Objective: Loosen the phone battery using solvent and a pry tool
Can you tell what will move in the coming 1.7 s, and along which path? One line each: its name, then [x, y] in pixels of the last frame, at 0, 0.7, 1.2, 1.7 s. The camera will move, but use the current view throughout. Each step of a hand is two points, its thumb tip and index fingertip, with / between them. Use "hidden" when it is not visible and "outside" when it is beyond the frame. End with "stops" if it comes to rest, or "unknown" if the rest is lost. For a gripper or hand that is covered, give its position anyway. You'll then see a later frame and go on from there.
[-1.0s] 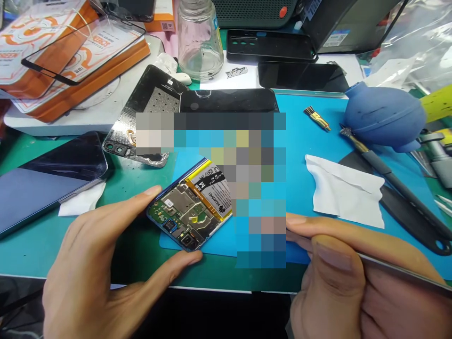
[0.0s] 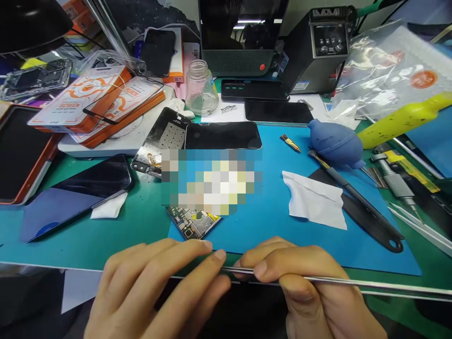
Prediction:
long metal tweezers: [335, 281] [356, 272] [371, 266] [323, 262]

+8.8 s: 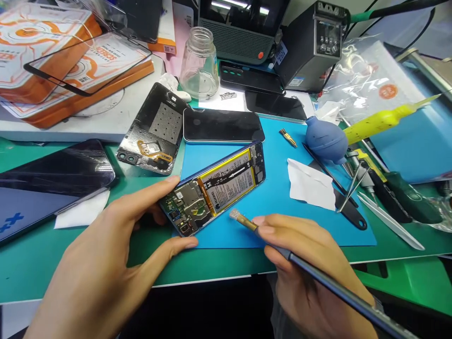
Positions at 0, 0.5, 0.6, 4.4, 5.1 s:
opened phone with exposed battery: [214, 188] [212, 189] [211, 189] hidden [204, 188]
long dark-handled brush: [318, 275] [309, 271] [310, 273] [345, 305] [275, 284]
left hand: [182, 231]/[162, 176] [186, 232]/[166, 179] [201, 238]/[186, 182] unknown
right hand: [264, 234]/[256, 232] [259, 232]/[253, 227] [261, 230]/[251, 225] [275, 238]/[275, 233] [246, 245]/[243, 232]

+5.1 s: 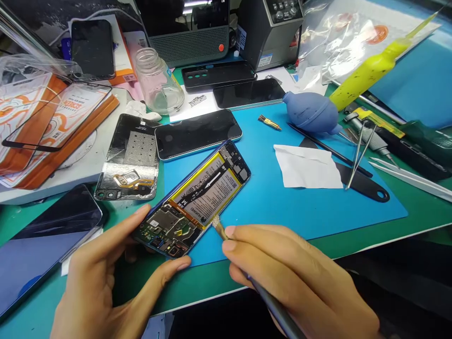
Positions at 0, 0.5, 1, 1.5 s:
long dark-handled brush: [265, 297] [299, 288] [292, 300] [312, 299]
left hand: [182, 249]/[133, 202] [182, 252]/[134, 202] [178, 244]/[133, 201] [170, 247]/[131, 202]
right hand: [234, 255]/[224, 244] [248, 237]/[234, 229] [246, 242]/[233, 235] [252, 240]/[242, 229]

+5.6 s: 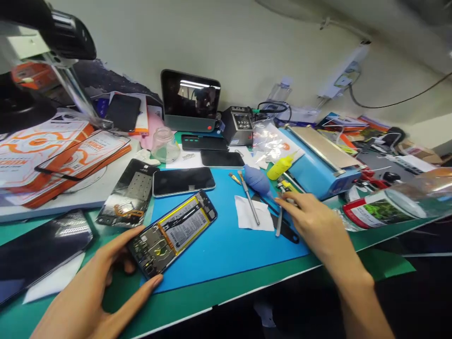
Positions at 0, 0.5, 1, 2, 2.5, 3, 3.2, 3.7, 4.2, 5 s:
opened phone with exposed battery: [173, 234] [174, 229] [175, 229] [176, 230] [173, 229] [170, 229] [169, 230] [171, 225] [190, 211] [164, 226]
long metal tweezers: [280, 217] [272, 222] [236, 227] [235, 223] [233, 223] [254, 215] [262, 218] [284, 230] [295, 236] [291, 241]
left hand: [155, 264]/[137, 227] [149, 263]/[131, 223] [150, 272]/[135, 228] [150, 273]/[132, 229] [147, 276]/[127, 227] [145, 274]/[121, 230] [148, 273]/[122, 227] [150, 262]/[126, 207] [186, 233]/[160, 177] [153, 216]/[154, 180]
right hand: [276, 209]/[278, 196] [253, 223]/[236, 222] [213, 231]/[199, 240] [214, 227]/[202, 241] [210, 231]/[199, 243] [231, 212]/[221, 219] [247, 214]/[235, 222] [264, 212]/[248, 206] [283, 222]/[264, 214] [279, 237]/[254, 229]

